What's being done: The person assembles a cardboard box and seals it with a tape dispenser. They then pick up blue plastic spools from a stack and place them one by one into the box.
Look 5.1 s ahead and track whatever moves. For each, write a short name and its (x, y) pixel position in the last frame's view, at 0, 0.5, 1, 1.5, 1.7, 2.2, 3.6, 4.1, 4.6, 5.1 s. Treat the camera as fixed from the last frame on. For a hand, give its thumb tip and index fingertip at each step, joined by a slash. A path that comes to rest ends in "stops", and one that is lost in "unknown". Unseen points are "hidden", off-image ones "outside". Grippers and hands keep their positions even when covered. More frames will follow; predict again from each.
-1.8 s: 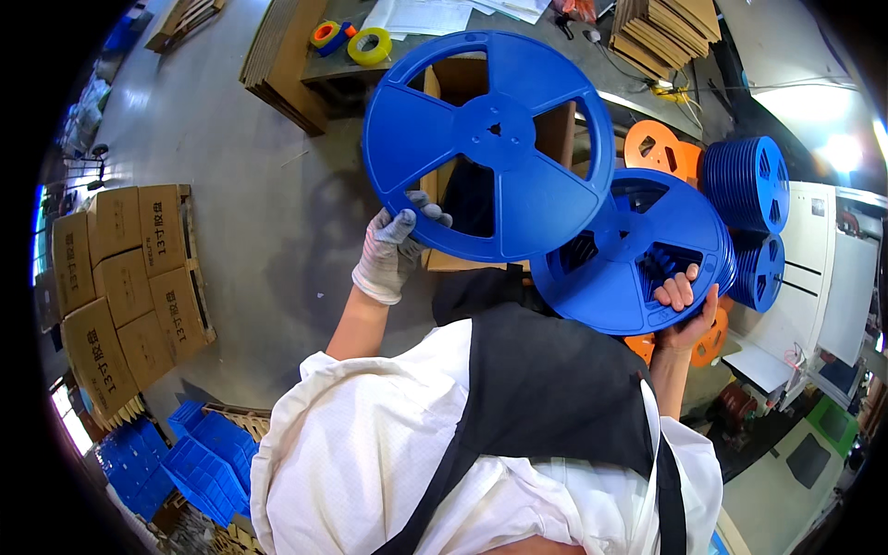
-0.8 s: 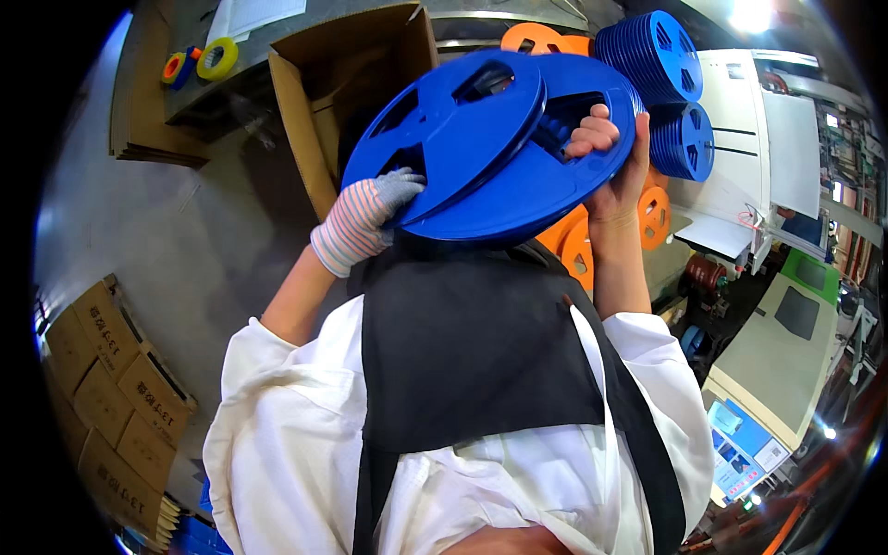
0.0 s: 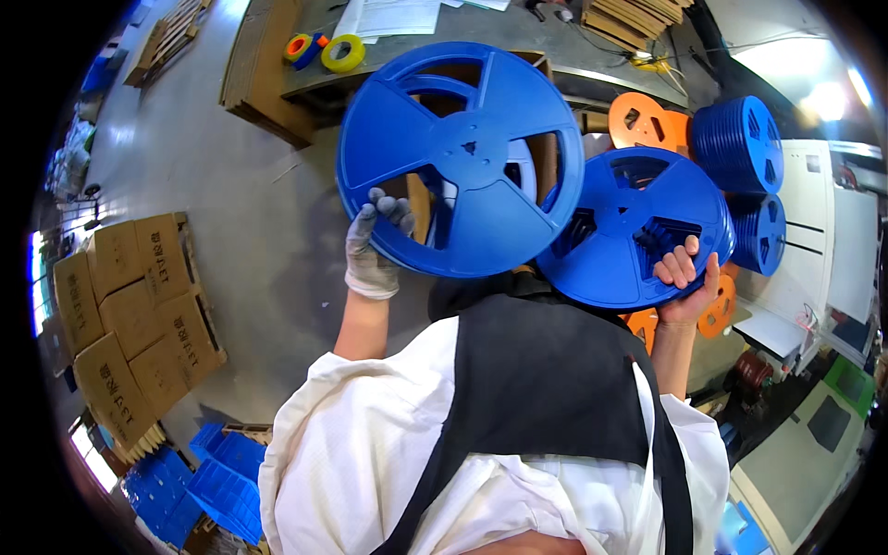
stack of blue plastic spools: (631, 226) (626, 202) (636, 246) (630, 238) (621, 236) (630, 235) (638, 217) (670, 265) (662, 215) (675, 266)
small bunch of blue plastic spools: (463, 153) (449, 139) (544, 195) (477, 151) (458, 156) (451, 168) hidden hidden hidden hidden
small bunch of blue plastic spools: hidden hidden hidden hidden hidden hidden hidden (561, 170) (489, 125) (581, 187)
left hand: (370, 209)/(377, 196) (488, 245)/(494, 216) (512, 277)/(526, 254) (376, 198)/(385, 184) (363, 205)/(374, 189) (473, 167)/(468, 163) (530, 250)/(549, 238) (467, 221)/(479, 213) (507, 237)/(513, 213) (521, 259)/(546, 258)
right hand: (716, 253)/(697, 252) (733, 272)/(710, 271) (726, 236)/(696, 227) (694, 245)/(673, 226) (692, 245)/(672, 227) (687, 252)/(668, 234) (745, 262)/(705, 229) (699, 263)/(685, 257) (736, 314)/(721, 276) (742, 295)/(717, 251)

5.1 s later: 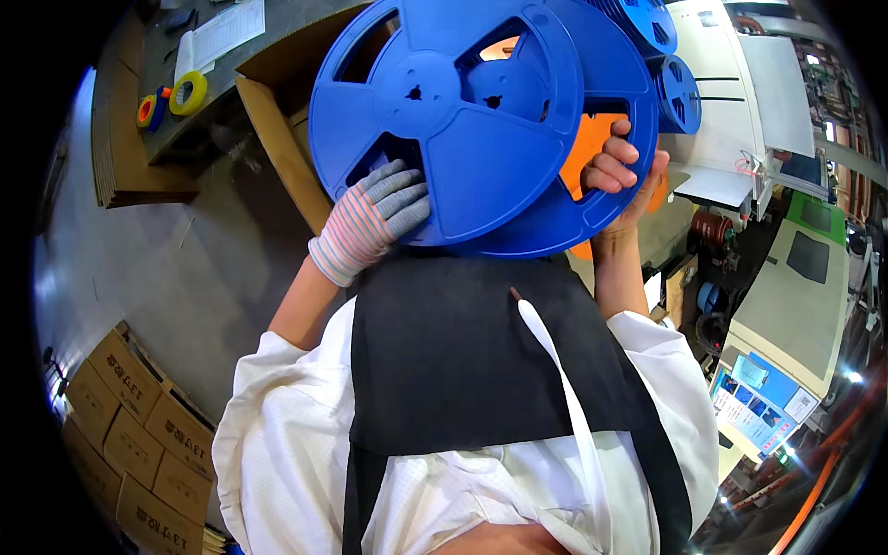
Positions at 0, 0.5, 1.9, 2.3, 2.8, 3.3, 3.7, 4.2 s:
stack of blue plastic spools: (576, 153) (548, 130) (559, 149) (541, 136) (547, 166) (546, 158) (549, 132) (503, 98)
small bunch of blue plastic spools: (437, 111) (386, 115) (423, 111) (397, 119) (348, 137) (310, 158) (331, 149) hidden
left hand: (404, 213)/(427, 201) (308, 161)/(322, 149) (401, 227)/(417, 205) (354, 177)/(357, 157) (265, 212)/(270, 195) (314, 159)/(311, 161) (343, 155)/(304, 150) (413, 182)/(441, 161)
right hand: (669, 160)/(621, 120) (595, 117)/(563, 110) (641, 120)/(591, 93) (602, 106)/(568, 101) (609, 144)/(583, 138) (599, 144)/(574, 137) (629, 150)/(590, 129) (660, 146)/(617, 110)

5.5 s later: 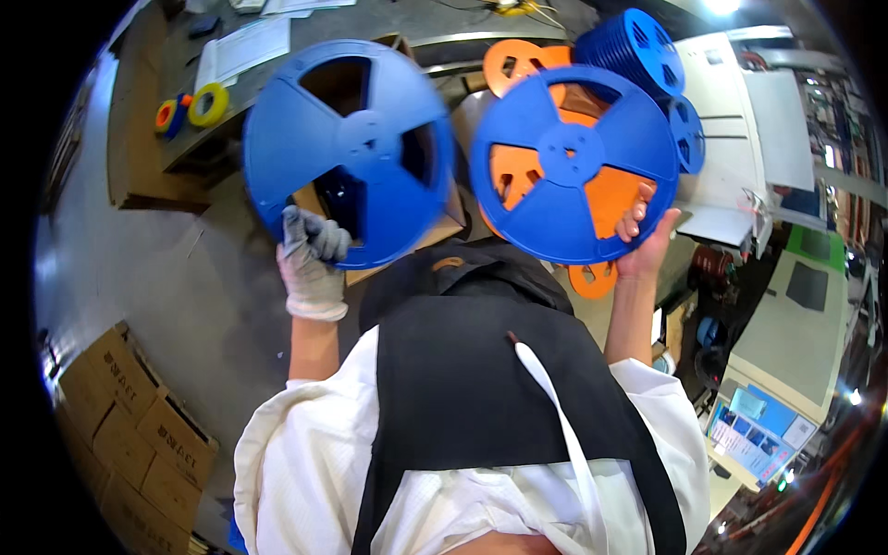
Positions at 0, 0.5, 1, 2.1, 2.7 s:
stack of blue plastic spools: (572, 158) (508, 157) (441, 162) (323, 181) (331, 169)
small bunch of blue plastic spools: (352, 147) (391, 128) (427, 161) (314, 184) (325, 171)
left hand: (292, 209)/(313, 228) (398, 245)/(400, 226) (386, 223)/(386, 216) (326, 205)/(329, 212) (341, 199)/(334, 199)
right hand: (679, 211)/(641, 186) (636, 187)/(601, 172) (631, 148)/(571, 148) (433, 185)/(435, 188) (412, 178)/(435, 159)

